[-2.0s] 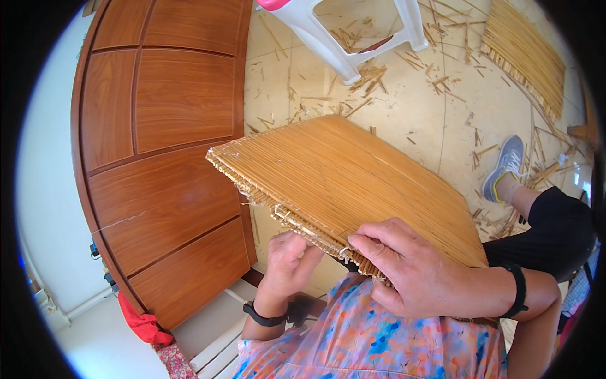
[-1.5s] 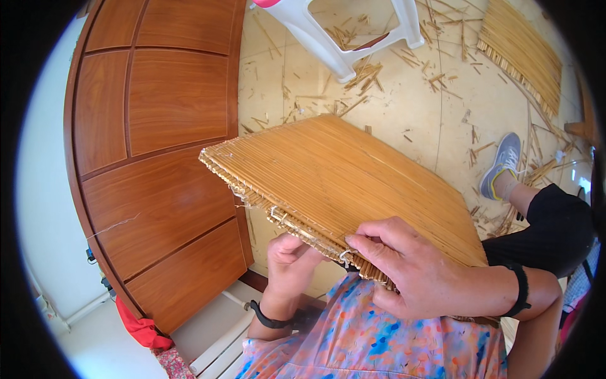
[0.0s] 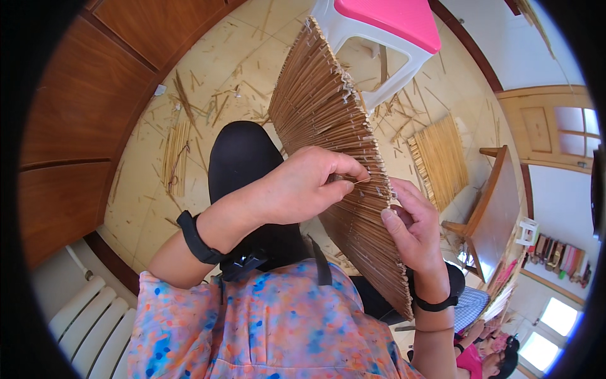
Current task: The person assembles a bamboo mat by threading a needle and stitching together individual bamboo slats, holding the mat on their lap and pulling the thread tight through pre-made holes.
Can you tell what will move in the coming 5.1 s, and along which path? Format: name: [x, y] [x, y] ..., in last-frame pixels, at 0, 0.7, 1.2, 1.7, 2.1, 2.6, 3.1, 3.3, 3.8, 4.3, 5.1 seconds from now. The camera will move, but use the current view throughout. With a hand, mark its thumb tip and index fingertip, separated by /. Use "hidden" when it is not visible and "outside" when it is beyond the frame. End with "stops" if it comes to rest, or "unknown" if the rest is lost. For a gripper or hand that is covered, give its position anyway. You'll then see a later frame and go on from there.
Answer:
square double-layer bamboo mat: [336, 152] [324, 153] [305, 180] [305, 180] [307, 179] [306, 180] [307, 181] [308, 181] [309, 183] [312, 188] [401, 338]
metal sewing needle: [362, 180] [347, 187] hidden hidden hidden hidden [267, 236] [268, 235] [274, 229] [303, 213] [403, 344]
white thread: [357, 184] [340, 195] hidden hidden hidden hidden hidden hidden hidden [261, 238] [349, 375]
left hand: [350, 188]/[363, 177] [326, 205]/[339, 195] [253, 241]/[256, 237] [240, 244]/[245, 241] [232, 256]/[236, 254] [234, 253]/[240, 248] [241, 246]/[248, 238] [239, 248]/[244, 241] [241, 246]/[247, 244] [248, 227]/[247, 212] [269, 356]/[303, 364]
right hand: [382, 213]/[382, 180] [363, 229]/[367, 193] [304, 274]/[314, 229] [295, 279]/[302, 236] [297, 281]/[307, 232] [296, 283]/[301, 235] [301, 282]/[302, 240] [301, 282]/[304, 238] [301, 279]/[304, 235] [299, 272]/[305, 226] [380, 372]/[393, 343]

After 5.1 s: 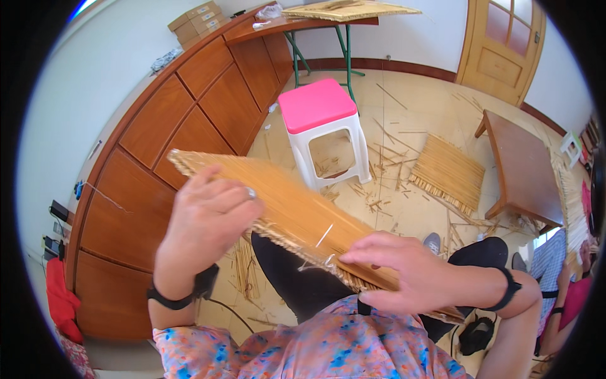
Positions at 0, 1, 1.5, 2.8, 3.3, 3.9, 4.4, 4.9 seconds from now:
square double-layer bamboo mat: [298, 216] [364, 178] [369, 190] [379, 183] [381, 186] [381, 188] stops
metal sewing needle: [325, 235] [389, 242] [390, 253] [391, 243] hidden hidden hidden hidden
white thread: [308, 266] hidden hidden hidden [414, 204] [409, 210] [369, 234] [374, 233]
left hand: [246, 213]/[250, 208] [335, 252]/[340, 238] [354, 272]/[356, 252] [387, 246]/[386, 243] [405, 134]/[404, 142] [374, 129]/[375, 135] [360, 261]/[363, 256] [361, 255]/[372, 249]
right hand: [366, 295]/[349, 257] [392, 254]/[383, 253] [391, 246]/[388, 247] [384, 249]/[381, 247] [388, 248]/[386, 247] [388, 249]/[386, 253] [387, 248]/[386, 259] [390, 247]/[388, 258]

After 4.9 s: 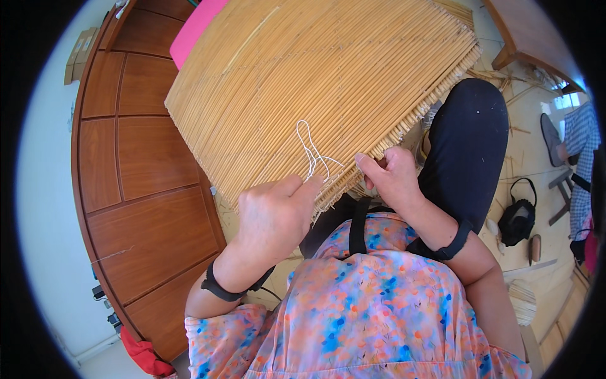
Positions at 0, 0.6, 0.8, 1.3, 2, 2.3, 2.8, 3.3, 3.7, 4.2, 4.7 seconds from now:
square double-layer bamboo mat: [311, 83] [313, 83] [314, 83] [314, 83] [316, 82] [323, 71] [440, 62] [366, 106] [338, 99] [332, 73] [328, 75]
metal sewing needle: hidden hidden hidden hidden hidden hidden hidden hidden [305, 117] [282, 119] [273, 122]
white thread: [312, 153] [314, 153] [314, 153] [315, 153] [317, 152] [326, 139] [459, 154] [353, 103] [302, 140] [280, 133] [269, 133]
left hand: [306, 193]/[317, 179] [314, 193]/[325, 179] [315, 196]/[325, 181] [314, 194]/[329, 177] [319, 197]/[323, 190] [331, 181]/[338, 170] [430, 121]/[429, 113] [342, 110]/[347, 104] [301, 123]/[306, 115] [267, 128]/[275, 117] [261, 127]/[270, 118]
right hand: [355, 156]/[361, 171] [356, 158]/[365, 169] [356, 158]/[366, 169] [356, 158]/[362, 167] [359, 158]/[365, 167] [378, 138]/[377, 147] [491, 78]/[490, 106] [368, 64]/[385, 87] [357, 106]/[350, 97] [332, 125]/[324, 101] [317, 132]/[313, 102]

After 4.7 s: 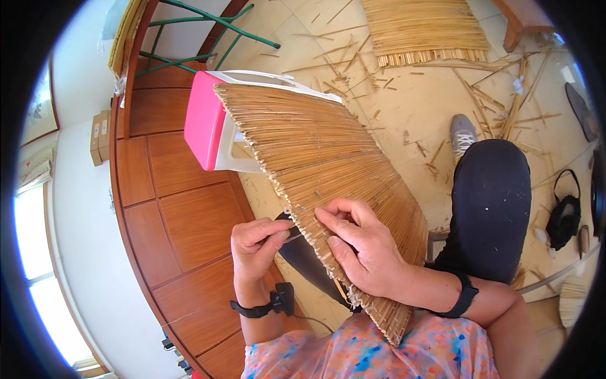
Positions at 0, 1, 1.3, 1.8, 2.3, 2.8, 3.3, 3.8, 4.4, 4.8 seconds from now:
square double-layer bamboo mat: [329, 175] [329, 178] [329, 177] [328, 178] [329, 177] [329, 186] [359, 153] stops
metal sewing needle: [294, 226] hidden hidden hidden hidden hidden [379, 165] [373, 169] stops
white thread: [293, 238] [294, 245] [296, 247] [297, 251] [300, 253] [321, 213] [383, 189] [378, 197] stops
left hand: [285, 232]/[290, 224] [289, 240]/[296, 228] [290, 237]/[297, 228] [290, 243]/[296, 229] [291, 250]/[297, 226] [310, 227]/[323, 198] [362, 188]/[378, 167] [359, 189]/[373, 169] stops
right hand: [332, 241]/[321, 213] [330, 246]/[320, 215] [331, 246]/[320, 215] [331, 247]/[320, 214] [331, 246]/[322, 211] [352, 241]/[343, 189] [423, 206]/[415, 143] [429, 211]/[416, 155] [427, 212]/[413, 154] [419, 215]/[414, 154]

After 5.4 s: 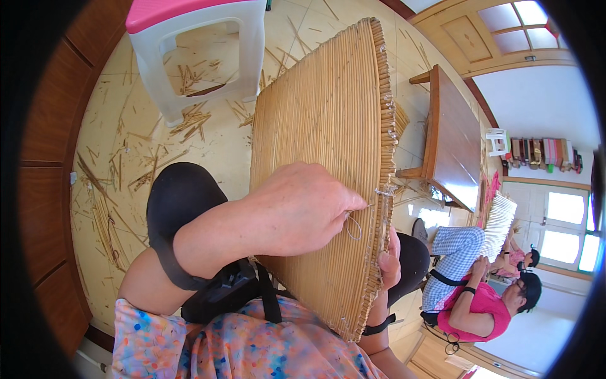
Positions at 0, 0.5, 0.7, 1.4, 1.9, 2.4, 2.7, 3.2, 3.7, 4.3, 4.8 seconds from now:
square double-layer bamboo mat: [326, 171] [326, 171] [324, 171] [319, 170] [310, 162] [310, 165] [310, 165] [307, 164] [309, 165] [328, 178] [325, 173]
metal sewing needle: [369, 206] [370, 205] [369, 204] [335, 206] hidden hidden hidden hidden [232, 215] [352, 205] [357, 207]
white thread: [353, 227] [353, 227] [353, 227] [328, 226] [232, 226] [219, 221] [222, 229] [219, 232] [231, 240] [344, 223] [350, 224]
left hand: [341, 213]/[357, 207] [342, 212]/[358, 207] [340, 212]/[357, 207] [303, 213]/[328, 207] [223, 211]/[245, 202] [209, 211]/[226, 203] [214, 210]/[232, 201] [207, 217]/[231, 203] [213, 228]/[247, 202] [326, 219]/[351, 196] [340, 219]/[362, 200]
right hand: [386, 254]/[366, 210] [388, 254]/[367, 207] [385, 254]/[366, 207] [346, 264]/[339, 201] [271, 277]/[294, 205] [269, 281]/[291, 206] [270, 281]/[290, 206] [271, 285]/[287, 206] [271, 285]/[292, 206] [369, 257]/[349, 198] [382, 252]/[364, 205]

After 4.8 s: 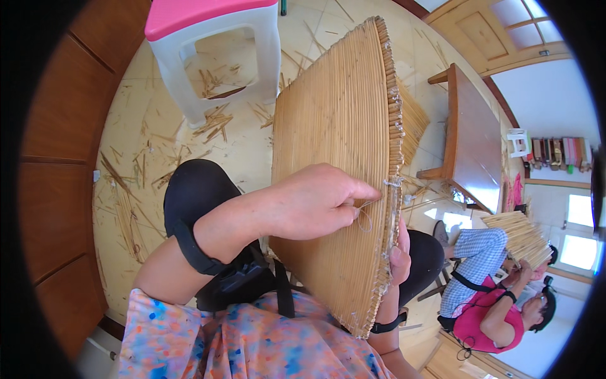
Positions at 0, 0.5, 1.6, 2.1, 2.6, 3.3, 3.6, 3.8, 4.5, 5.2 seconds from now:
square double-layer bamboo mat: [341, 169] [338, 169] [315, 147] [314, 153] [313, 153] [313, 156] [313, 157] [312, 157] [316, 160] [311, 166]
metal sewing needle: [371, 201] hidden [245, 203] [233, 200] [230, 201] [234, 196] [247, 191] [257, 187] [285, 177] [317, 171]
white thread: [364, 218] [371, 205] [242, 223] [233, 219] [230, 223] [234, 214] [228, 214] [229, 216] hidden hidden
left hand: [353, 212]/[376, 194] [361, 213]/[381, 200] [232, 214]/[253, 192] [225, 210]/[242, 195] [216, 216]/[242, 193] [222, 205]/[243, 191] [220, 201]/[233, 192] [227, 198]/[231, 195] [252, 189]/[255, 194] [283, 227]/[266, 192]
right hand: [396, 246]/[380, 201] [402, 249]/[385, 198] [276, 268]/[302, 193] [274, 272]/[295, 192] stops

